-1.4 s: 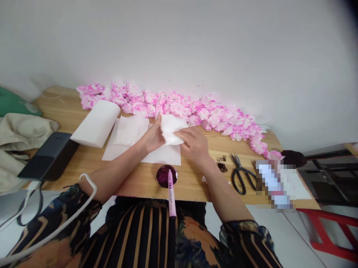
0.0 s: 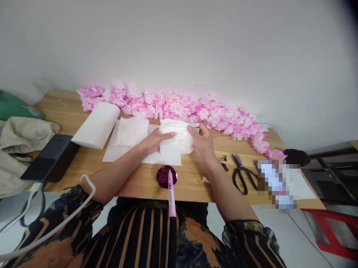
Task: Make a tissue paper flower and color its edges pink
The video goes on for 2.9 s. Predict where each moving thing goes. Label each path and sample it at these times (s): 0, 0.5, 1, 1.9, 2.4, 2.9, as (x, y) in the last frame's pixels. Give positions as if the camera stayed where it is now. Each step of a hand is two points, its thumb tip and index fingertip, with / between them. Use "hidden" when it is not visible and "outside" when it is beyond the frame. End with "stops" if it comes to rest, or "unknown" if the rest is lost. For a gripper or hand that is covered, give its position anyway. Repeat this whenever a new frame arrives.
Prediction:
folded white tissue paper: (176, 136) (171, 128) (168, 123) (166, 119) stops
black scissors: (242, 172) (242, 172) (240, 172) (208, 161) (194, 148) (194, 142)
left hand: (177, 132)/(177, 131) (168, 123)/(168, 117) (163, 120)/(165, 115) (161, 119)/(164, 113) stops
right hand: (189, 126)/(190, 128) (258, 143)/(253, 133) (245, 183)/(247, 171) (195, 157)/(199, 144) (181, 147)/(185, 134) (182, 139)/(186, 138)

